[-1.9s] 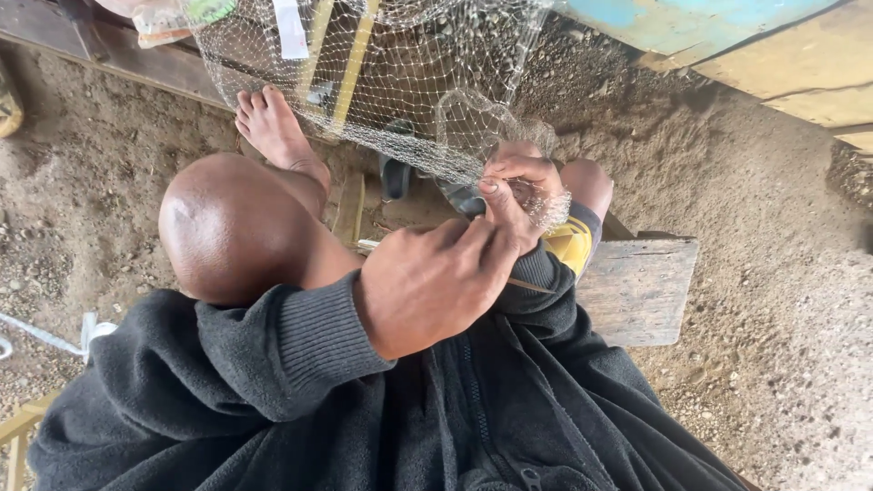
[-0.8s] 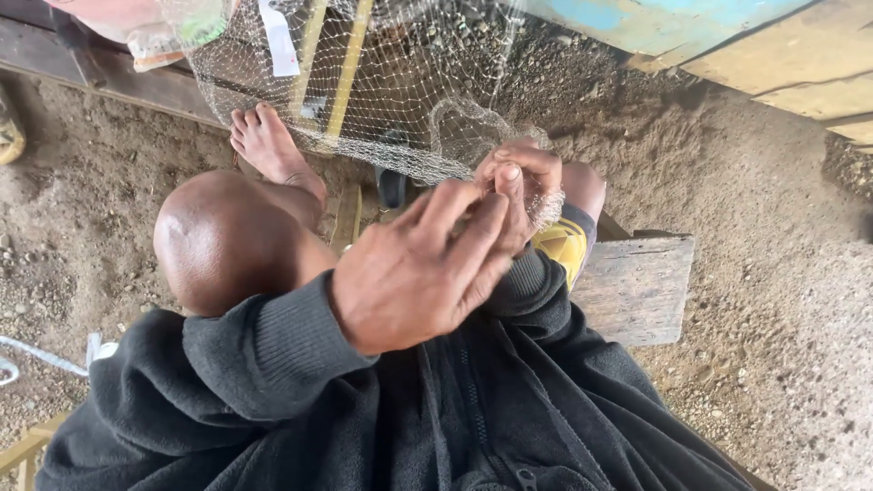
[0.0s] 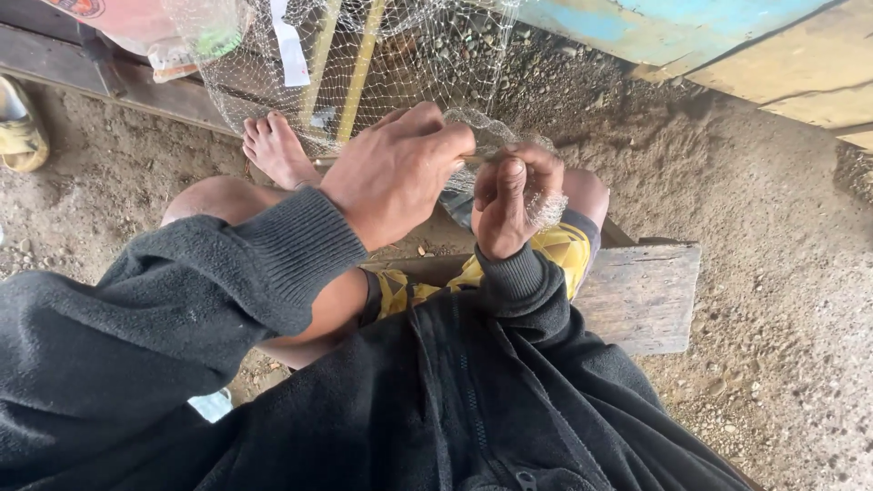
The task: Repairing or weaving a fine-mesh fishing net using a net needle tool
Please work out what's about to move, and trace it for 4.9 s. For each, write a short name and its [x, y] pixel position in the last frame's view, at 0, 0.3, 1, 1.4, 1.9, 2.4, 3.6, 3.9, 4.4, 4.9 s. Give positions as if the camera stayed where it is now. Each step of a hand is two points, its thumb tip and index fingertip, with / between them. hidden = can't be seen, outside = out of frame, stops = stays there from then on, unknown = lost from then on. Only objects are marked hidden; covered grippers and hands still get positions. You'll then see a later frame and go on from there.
slender wooden netting needle: [471, 160] [470, 155] [540, 183] [442, 201] [404, 209] [522, 321] [542, 334] [550, 335] [580, 319] [594, 318]
white fine-mesh fishing net: [398, 85] [402, 80] [392, 75] [394, 99] [375, 119] [361, 125] [359, 130] [364, 120] [375, 106] [374, 111]
left hand: [454, 159]/[452, 157] [454, 156]/[460, 152] [527, 181]/[526, 170] [401, 221]/[428, 224] [380, 279]/[382, 283] [550, 371]/[557, 369] [578, 397]/[594, 387] [589, 401]/[597, 392] [677, 447]/[676, 435] [675, 477]/[706, 450]
right hand: [516, 167]/[510, 154] [528, 153]/[516, 150] [504, 165]/[494, 148] [476, 178]/[463, 135] [458, 182]/[443, 167] [451, 188]/[437, 167] [438, 193]/[428, 173] [434, 184]/[437, 159] [458, 168]/[457, 161] [461, 182]/[456, 168]

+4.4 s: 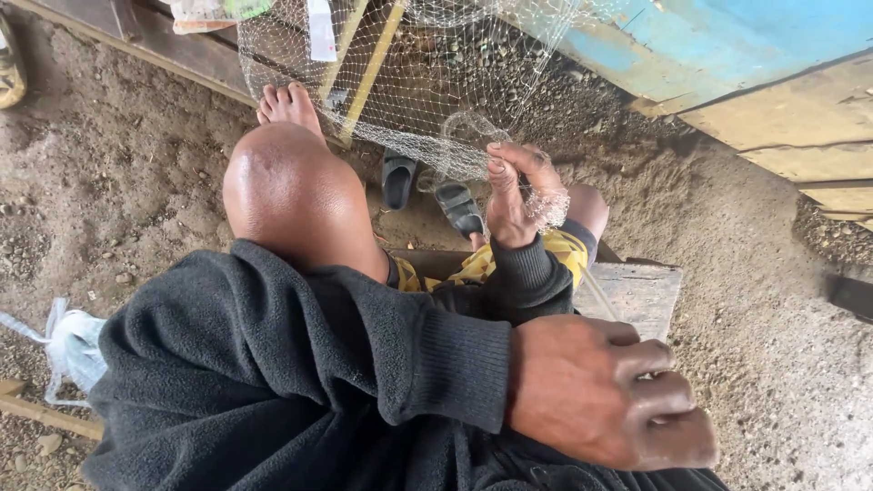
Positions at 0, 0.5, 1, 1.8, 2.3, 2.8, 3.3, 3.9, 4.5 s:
slender wooden netting needle: [611, 314] [622, 314] [620, 330] [374, 102] [442, 98] [568, 261] [501, 229] [556, 275] [548, 277]
white fine-mesh fishing net: [426, 90] [425, 94] [420, 89] [432, 39] [430, 41] [444, 72] [442, 76] [439, 77] [445, 81]
left hand: [697, 436]/[699, 425] [692, 465]/[725, 440] [693, 480]/[722, 454] [459, 108]/[465, 93] [524, 159]/[555, 121] [606, 327]/[606, 327] [554, 269]/[575, 269] [592, 320]/[615, 321] [584, 310]/[602, 315]
right hand: [495, 162]/[495, 155] [500, 175]/[493, 162] [501, 155]/[493, 148] [479, 150]/[487, 104] [496, 178]/[491, 154] [534, 158]/[525, 107] [520, 152]/[500, 121] [524, 138]/[519, 136] [545, 150]/[492, 132]

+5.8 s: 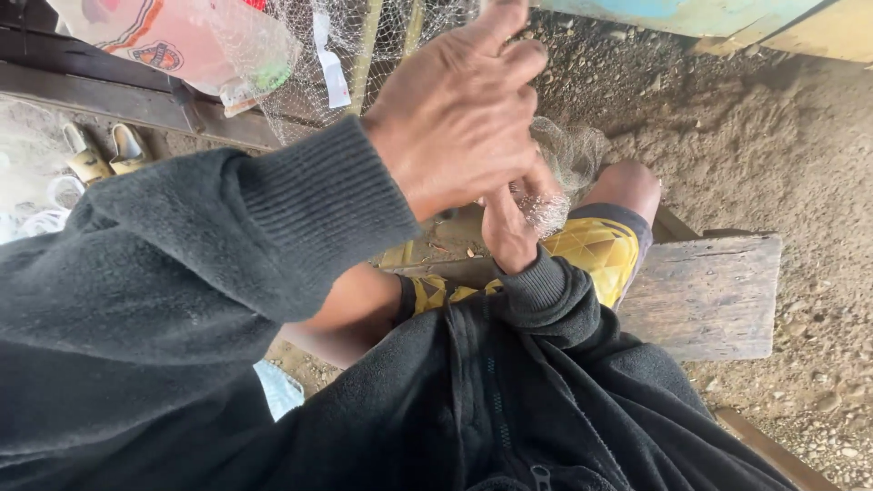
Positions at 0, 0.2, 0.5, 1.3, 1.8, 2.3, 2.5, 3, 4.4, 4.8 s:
slender wooden netting needle: [488, 34] [477, 48] [433, 42] [469, 227] [333, 192] [369, 207] [370, 208] [372, 209] [385, 264] [395, 276]
white fine-mesh fishing net: [375, 65] [362, 60] [372, 50] [415, 100] [409, 106] [394, 113] [391, 113] [391, 114] [405, 118] [404, 117]
left hand: [550, 198]/[440, 142] [498, 156]/[434, 158] [497, 161]/[475, 137] [490, 333]/[491, 318] [435, 254]/[447, 265] [420, 188]/[423, 189] [419, 199]/[433, 188] [423, 208]/[451, 176] [467, 270]/[468, 250] [472, 277]/[478, 255]
right hand: [487, 160]/[496, 179] [484, 163]/[497, 177] [491, 188]/[471, 175] [473, 169]/[473, 172] [465, 167]/[467, 166] [464, 170]/[462, 167] [472, 160]/[457, 161] [466, 157]/[448, 154] [455, 184]/[452, 182] [462, 189]/[473, 183]

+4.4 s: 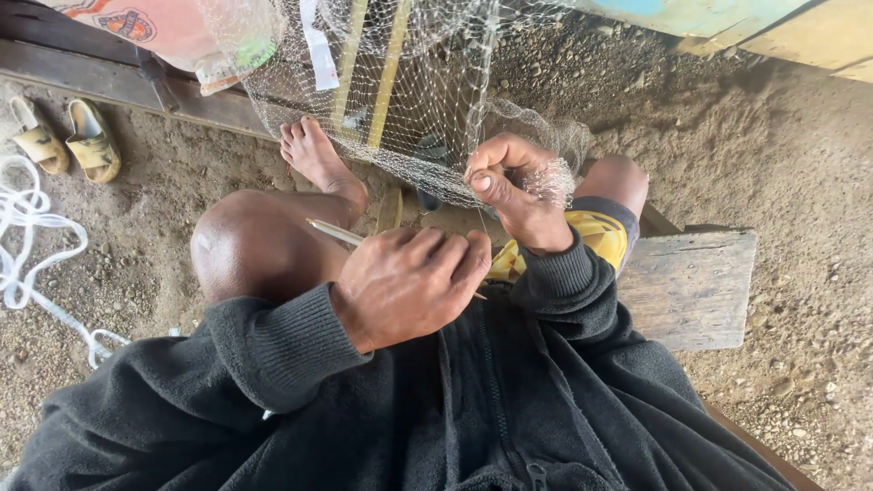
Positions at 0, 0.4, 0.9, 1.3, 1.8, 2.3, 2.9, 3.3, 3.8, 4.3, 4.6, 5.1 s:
slender wooden netting needle: [393, 256] [405, 269] [444, 278] [355, 158] [390, 157] [491, 193] [532, 299] [544, 304] [524, 254] [394, 202] [417, 200] [389, 177]
white fine-mesh fishing net: [416, 104] [413, 103] [410, 104] [418, 69] [414, 78] [412, 89] [401, 108] [405, 103] [406, 99] [414, 87] stops
left hand: [477, 263]/[479, 242] [485, 270]/[490, 248] [521, 288]/[525, 261] [444, 151]/[455, 113] [439, 153]/[452, 147] [522, 261]/[551, 253] [584, 377]/[587, 370] [606, 398]/[605, 380] [619, 353]/[633, 350] [392, 218]/[421, 173] [410, 203]/[441, 196] [403, 182]/[416, 154]
right hand: [466, 175]/[462, 172] [471, 180]/[482, 175] [483, 171]/[485, 172] [511, 149]/[499, 154] [510, 155]/[503, 161] [474, 180]/[483, 172] [485, 175]/[480, 175] [473, 182]/[491, 174] [501, 161]/[498, 159] [526, 113]/[528, 121] [546, 100]/[549, 118] [552, 101]/[552, 118]

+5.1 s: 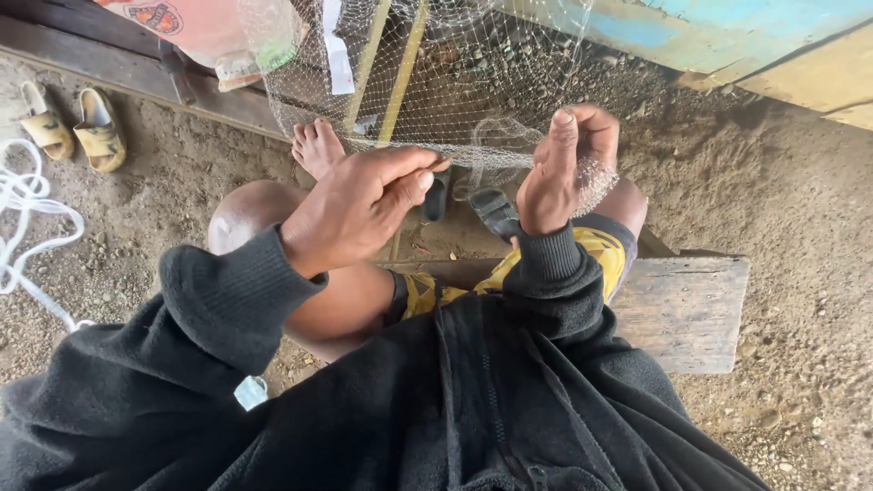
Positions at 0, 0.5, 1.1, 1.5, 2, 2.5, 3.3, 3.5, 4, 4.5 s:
slender wooden netting needle: [409, 175] [411, 170] [341, 120] [409, 166] [482, 150] [458, 189] [439, 217] [413, 206] [370, 188] [394, 72]
white fine-mesh fishing net: [439, 93] [439, 95] [448, 86] [443, 87] [433, 78] [433, 76] [434, 93] [433, 96] [440, 100] [465, 104]
left hand: [423, 181]/[436, 156] [412, 167]/[407, 174] [346, 119]/[364, 110] [448, 158]/[451, 144] [471, 147]/[484, 136] [465, 165]/[478, 165] [442, 191]/[451, 199] [327, 144]/[350, 155] [403, 199]/[398, 181] [458, 48]/[474, 73]
right hand: [569, 114]/[568, 130] [565, 114]/[567, 131] [567, 124]/[565, 130] [546, 140]/[537, 141] [522, 164]/[512, 164] [503, 167]/[502, 167] [496, 168]/[495, 171] [501, 170]/[499, 162] [507, 166]/[520, 161] [511, 171]/[521, 169]

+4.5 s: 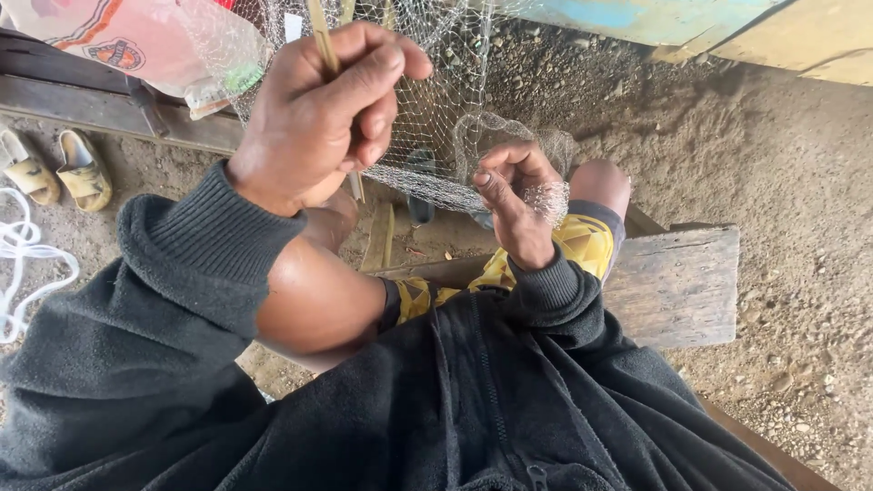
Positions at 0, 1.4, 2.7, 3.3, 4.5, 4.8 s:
slender wooden netting needle: [337, 89] [444, 403] [421, 139] [437, 162] [442, 166] [386, 132]
white fine-mesh fishing net: [423, 109] [396, 113] [403, 61] [397, 84] [391, 76] [431, 74]
left hand: [397, 58]/[418, 80] [475, 375]/[501, 354] [445, 140]/[427, 99] [454, 163]/[457, 152] [446, 163]/[458, 121] [414, 128]/[430, 116]
right hand: [478, 170]/[488, 168] [477, 176]/[483, 171] [510, 169]/[513, 147] [496, 176]/[503, 173] [508, 148]/[508, 155] [507, 151]/[507, 157]

